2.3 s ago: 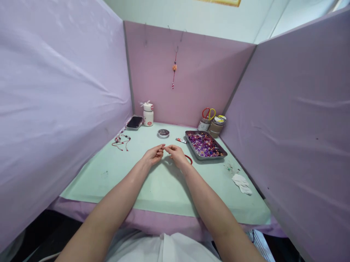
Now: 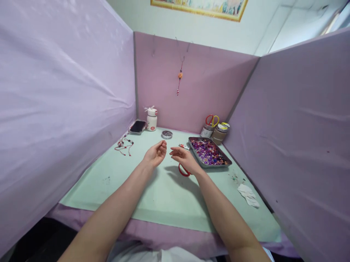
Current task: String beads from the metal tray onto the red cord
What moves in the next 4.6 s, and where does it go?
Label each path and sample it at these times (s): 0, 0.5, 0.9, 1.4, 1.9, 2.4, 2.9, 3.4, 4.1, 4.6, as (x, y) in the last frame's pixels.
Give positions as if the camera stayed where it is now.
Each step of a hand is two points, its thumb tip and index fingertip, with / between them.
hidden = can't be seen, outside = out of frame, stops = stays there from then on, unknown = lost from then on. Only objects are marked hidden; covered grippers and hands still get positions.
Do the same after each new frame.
thin beading thread: (166, 144) (175, 151) (177, 152) (179, 152) (178, 153) (177, 153) (173, 156) (174, 156) (179, 162) (172, 158)
left hand: (163, 142)/(163, 141) (169, 149)/(169, 147) (172, 149)/(172, 149) (177, 149)/(175, 150) (175, 151)/(174, 150) (173, 151)/(173, 149) (166, 147)/(166, 146) (169, 148)/(170, 147) (177, 160)/(177, 159) (172, 156)/(171, 154)
right hand: (175, 157)/(172, 149) (180, 150)/(177, 152) (191, 146)/(190, 145) (183, 150)/(184, 152) (179, 154)/(180, 157) (178, 155)/(178, 159) (175, 159)/(175, 161) (175, 158)/(175, 160) (179, 153)/(178, 155) (184, 165)/(189, 166)

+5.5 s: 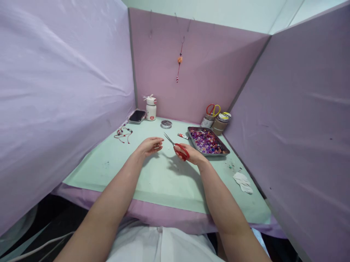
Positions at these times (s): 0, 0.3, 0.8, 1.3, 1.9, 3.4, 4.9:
thin beading thread: (164, 142) (168, 152) (165, 146) (168, 143) (172, 148) hidden hidden
left hand: (164, 141)/(163, 140) (168, 146)/(167, 146) (167, 143)/(166, 143) (168, 142)/(166, 143) (174, 149)/(171, 150) stops
right hand: (174, 146)/(177, 150) (173, 146)/(177, 150) (180, 148)/(184, 148) (181, 144)/(179, 145) (175, 144)/(175, 146) (202, 147)/(202, 143) (210, 137)/(209, 139)

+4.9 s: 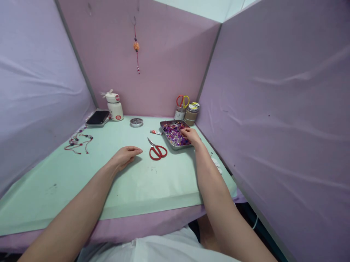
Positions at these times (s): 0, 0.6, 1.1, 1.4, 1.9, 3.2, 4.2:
right hand: (181, 130)/(181, 133) (182, 133)/(181, 132) (199, 133)/(197, 133) (206, 142)/(205, 142) (192, 133)/(190, 132) (181, 142)/(180, 141) (182, 137)/(178, 137)

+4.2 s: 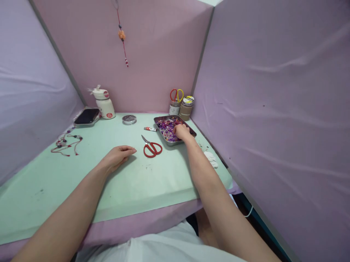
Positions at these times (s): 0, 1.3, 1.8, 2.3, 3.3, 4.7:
right hand: (177, 132)/(174, 133) (171, 129)/(176, 122) (169, 119)/(171, 116) (170, 123)/(169, 123) (180, 122)/(180, 118) (168, 124)/(165, 125)

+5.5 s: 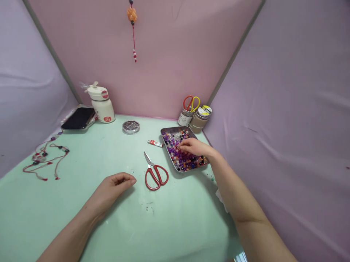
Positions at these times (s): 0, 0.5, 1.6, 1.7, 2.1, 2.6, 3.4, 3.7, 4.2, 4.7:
left hand: (137, 179)/(135, 184) (138, 184)/(136, 188) (138, 185)/(136, 190) (138, 185)/(136, 190) (139, 187)/(138, 190) (137, 188)/(137, 184) (133, 186)/(133, 183) (133, 182)/(132, 182) (133, 179)/(132, 181) (136, 181)/(134, 185)
right hand: (180, 147)/(179, 149) (176, 157)/(172, 153) (165, 146)/(170, 146) (164, 153)/(169, 151) (173, 157)/(178, 154) (191, 161)/(191, 161) (217, 166)/(215, 163) (206, 152)/(201, 148) (195, 142)/(191, 140) (171, 167)/(161, 160)

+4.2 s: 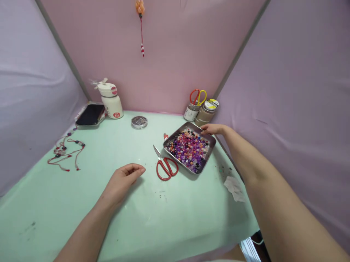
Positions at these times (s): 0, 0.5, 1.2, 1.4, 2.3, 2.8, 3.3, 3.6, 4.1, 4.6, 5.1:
left hand: (146, 168)/(144, 171) (149, 170)/(146, 174) (148, 172)/(146, 175) (148, 172)/(146, 175) (151, 172)/(148, 172) (152, 174)/(148, 172) (150, 172)/(146, 170) (150, 173)/(145, 170) (149, 172)/(145, 170) (146, 171)/(144, 169) (142, 168)/(143, 167)
right hand: (201, 135)/(198, 133) (180, 158)/(170, 152) (191, 158)/(184, 158) (190, 144)/(186, 143) (184, 165)/(187, 165) (204, 135)/(201, 137) (185, 145)/(183, 146) (183, 146)/(182, 148) (183, 147)/(182, 148) (169, 148)/(167, 145) (149, 170)/(151, 164)

